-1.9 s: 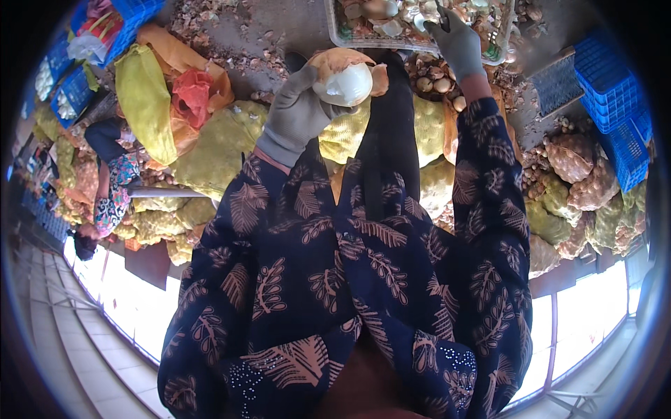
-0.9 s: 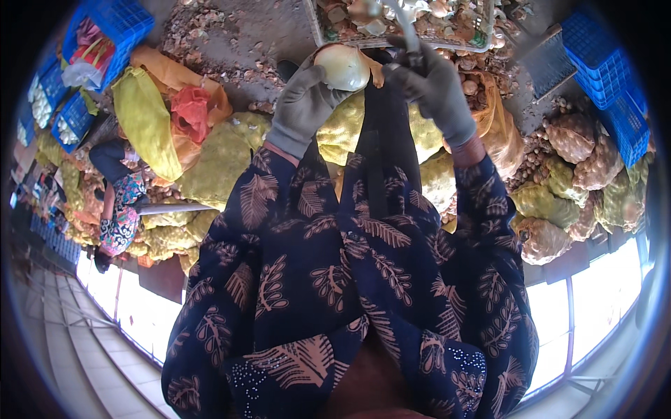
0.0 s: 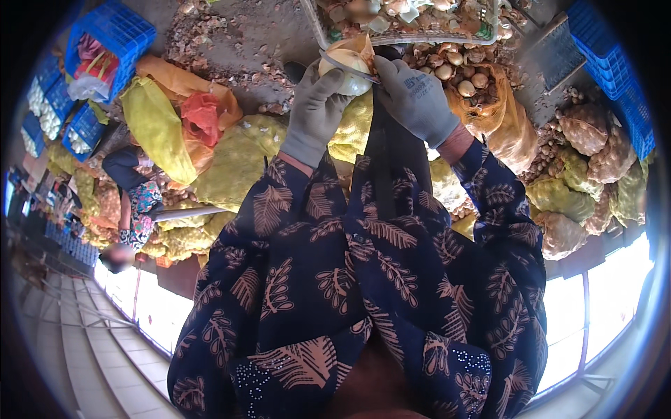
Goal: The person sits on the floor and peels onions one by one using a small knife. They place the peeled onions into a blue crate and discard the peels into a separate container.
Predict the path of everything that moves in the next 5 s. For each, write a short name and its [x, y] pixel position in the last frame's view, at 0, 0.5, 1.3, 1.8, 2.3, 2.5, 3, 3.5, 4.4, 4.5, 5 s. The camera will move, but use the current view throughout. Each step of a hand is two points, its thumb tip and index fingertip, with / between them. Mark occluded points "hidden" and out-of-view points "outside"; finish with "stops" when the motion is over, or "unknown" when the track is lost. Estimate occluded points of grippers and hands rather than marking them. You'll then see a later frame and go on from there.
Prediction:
white onion being peeled: [346, 71] [359, 88] [330, 65] [326, 65] [332, 71] [338, 85] [329, 78] [326, 83] [318, 58] [322, 60] [331, 61]
small curved knife: [350, 68] [351, 77] [364, 83] [364, 66] [405, 58] [391, 48] [381, 46] [402, 39] [349, 69] [355, 67] [384, 64]
outer onion peel layer: hidden hidden hidden hidden hidden hidden hidden [361, 82] [320, 23] [318, 28] [336, 29]
left hand: [334, 72]/[344, 51] [337, 81]/[356, 66] [317, 64]/[322, 46] [326, 69]/[314, 48] [319, 73]/[320, 55] [334, 88]/[328, 66] [346, 87]/[323, 56] [324, 90]/[343, 58] [315, 63]/[312, 42] [319, 64]/[312, 42] [323, 65]/[324, 43]
right hand: [380, 87]/[377, 63] [389, 85]/[382, 59] [387, 100]/[392, 71] [362, 96]/[363, 83] [380, 97]/[389, 70] [367, 78]/[369, 61] [355, 78]/[359, 65] [385, 71]/[375, 73] [364, 94]/[366, 63] [364, 93]/[366, 64] [375, 95]/[375, 79]

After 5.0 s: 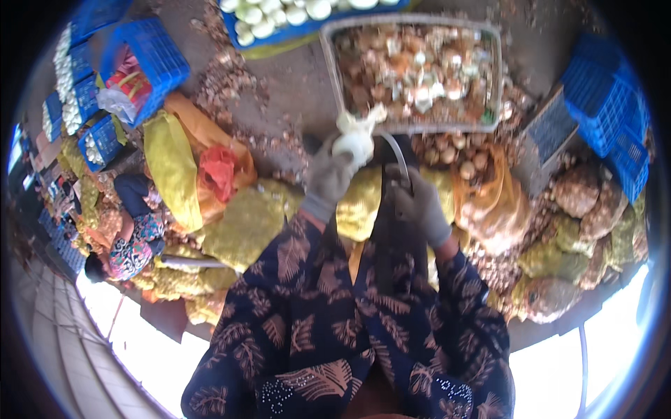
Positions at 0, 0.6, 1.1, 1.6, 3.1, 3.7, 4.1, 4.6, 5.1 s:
white onion being peeled: [353, 149] [358, 167] [344, 149] [374, 99] [222, 122] [227, 123] [230, 124] [232, 127] [212, 103]
small curved knife: [399, 157] [413, 127] [445, 121] [507, 115] outside outside [152, 90] [183, 19] outside
outer onion peel layer: [361, 119] [380, 134] [390, 138] [470, 105] hidden hidden hidden hidden hidden
left hand: [347, 153]/[349, 130] [364, 184]/[363, 140] [316, 150]/[350, 117] [334, 84]/[388, 71] [212, 120]/[228, 111] [214, 121]/[234, 112] [217, 123]/[237, 115] [219, 126]/[236, 117] [210, 100]/[213, 94]
right hand: [390, 185]/[390, 170] [386, 152]/[387, 144] [413, 150]/[409, 140] [504, 127]/[498, 120] outside [207, 6]/outside [172, 77]/[168, 75] outside outside

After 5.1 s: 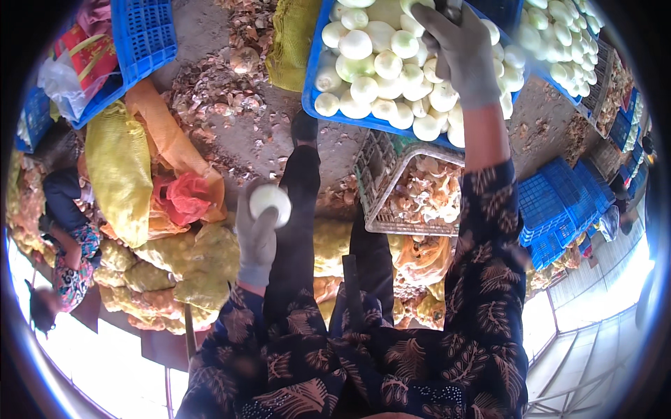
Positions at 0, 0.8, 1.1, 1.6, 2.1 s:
small curved knife: [454, 7] [481, 105] [445, 75] [424, 85] [442, 67]
small greenish peeled onion: [417, 6] [441, 114] [410, 87] [396, 101] [411, 80]
left hand: [274, 208]/[261, 178] [376, 15]/outside [280, 191]/[263, 171] [311, 232]/[299, 213] [310, 232]/[298, 212]
right hand: [409, 10]/[415, 5] [448, 127]/[438, 106] [406, 101]/[415, 82] [389, 111]/[405, 94] [404, 90]/[421, 78]

